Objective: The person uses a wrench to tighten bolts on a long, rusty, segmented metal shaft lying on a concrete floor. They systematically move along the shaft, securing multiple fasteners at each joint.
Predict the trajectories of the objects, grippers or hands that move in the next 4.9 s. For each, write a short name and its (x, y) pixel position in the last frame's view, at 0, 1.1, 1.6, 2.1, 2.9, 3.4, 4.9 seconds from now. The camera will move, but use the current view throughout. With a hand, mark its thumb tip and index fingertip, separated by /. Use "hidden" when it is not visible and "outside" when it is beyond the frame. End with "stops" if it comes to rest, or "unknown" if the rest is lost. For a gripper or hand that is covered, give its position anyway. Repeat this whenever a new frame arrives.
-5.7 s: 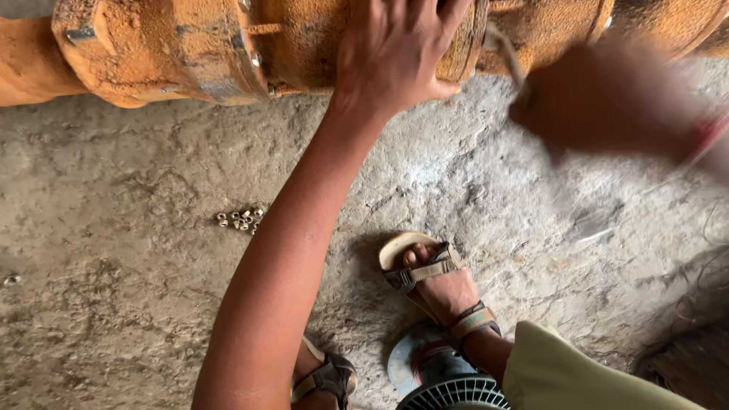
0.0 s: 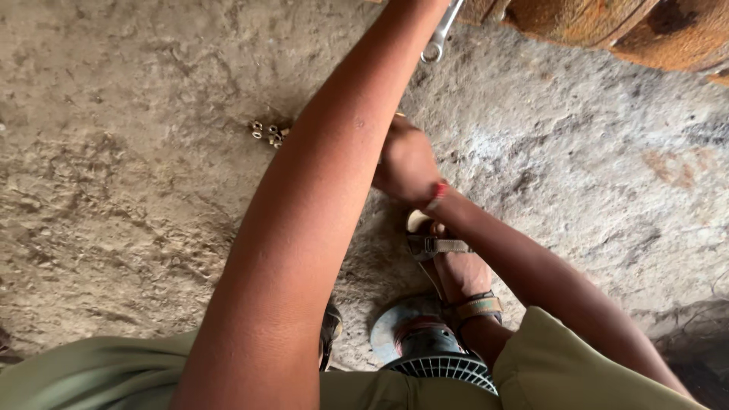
silver double-ended ring wrench: hidden (579, 157) (708, 141) (667, 143) (652, 131) (554, 129) (728, 40)
right hand: (365, 155)/(368, 139) (592, 99)/(548, 119) (611, 100)/(597, 119) (606, 91)/(596, 107) (617, 181)/(598, 170) (506, 284)/(487, 268) (617, 87)/(628, 110)

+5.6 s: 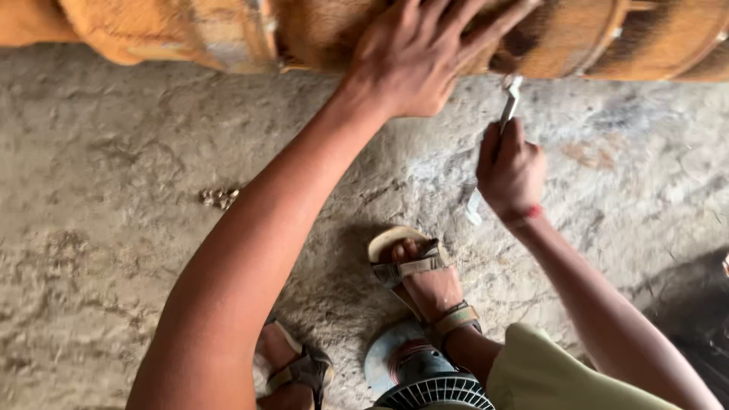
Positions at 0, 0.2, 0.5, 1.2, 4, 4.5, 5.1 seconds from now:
silver double-ended ring wrench: (496, 148) (505, 154) (581, 106) (508, 140) hidden hidden (293, 7)
left hand: (444, 62)/(522, 7) (446, 69)/(504, 15) (451, 63)/(516, 8) (519, 109)/(507, 37) unknown
right hand: (492, 118)/(496, 132) (497, 124)/(504, 150) (518, 92)/(531, 87) (512, 124)/(507, 131) (487, 70)/(478, 84) stops

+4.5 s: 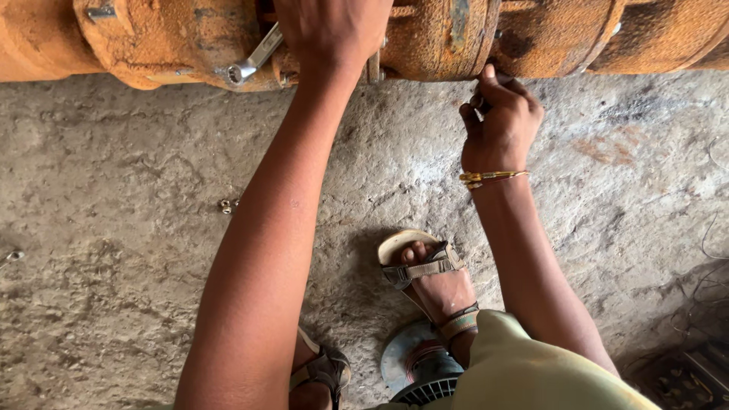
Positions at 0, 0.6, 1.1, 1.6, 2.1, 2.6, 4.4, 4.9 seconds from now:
silver double-ended ring wrench: hidden (298, 22) (305, 12) (305, 17) (307, 13) (308, 14) hidden (314, 14)

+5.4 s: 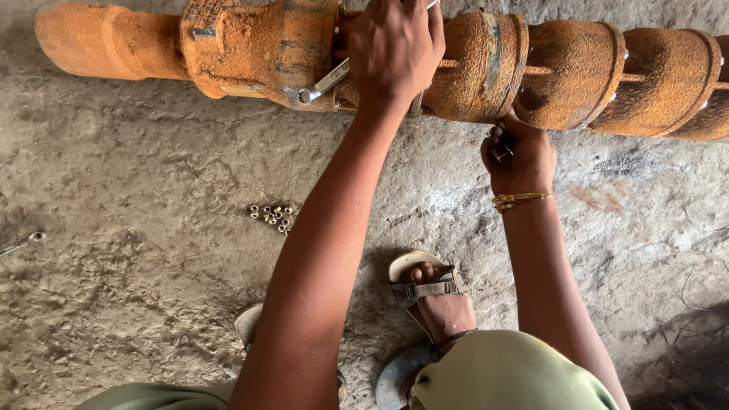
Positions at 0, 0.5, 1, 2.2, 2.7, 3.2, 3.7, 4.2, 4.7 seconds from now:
silver double-ended ring wrench: (367, 51) (372, 49) (373, 49) (365, 53) (409, 105) (452, 156) (494, 206) (509, 147) (557, 45)
left hand: outside outside outside (439, 5)/(416, 9) unknown
right hand: (512, 114)/(506, 111) (515, 112)/(512, 112) (518, 112)/(514, 110) (514, 110)/(507, 112) (417, 182)/(417, 169) (361, 201)/(361, 185) (482, 202)/(475, 192) (471, 128)/(478, 151) (507, 66)/(514, 81)

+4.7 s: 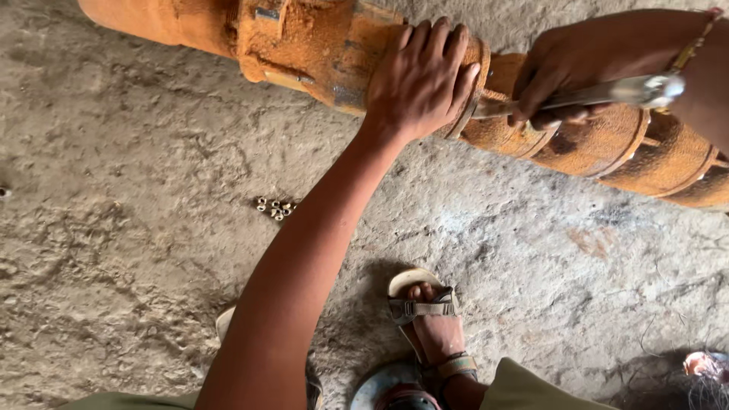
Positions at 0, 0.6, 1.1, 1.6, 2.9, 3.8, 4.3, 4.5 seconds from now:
silver double-ended ring wrench: (575, 98) (560, 112) (450, 158) (463, 167) (479, 192) (467, 180) (455, 174) (443, 177)
left hand: (472, 65)/(461, 22) (469, 122)/(497, 108) (452, 114)/(478, 128) (462, 132)/(502, 86) (428, 120)/(462, 141) (425, 121)/(461, 143) (435, 118)/(460, 144) (432, 121)/(460, 143)
right hand: (527, 107)/(530, 122) (509, 143)/(514, 146) (400, 291)/(405, 287) (463, 149)/(461, 172) (473, 178)/(487, 191) (435, 313)/(422, 258) (401, 268)/(405, 217) (401, 242)/(410, 221)

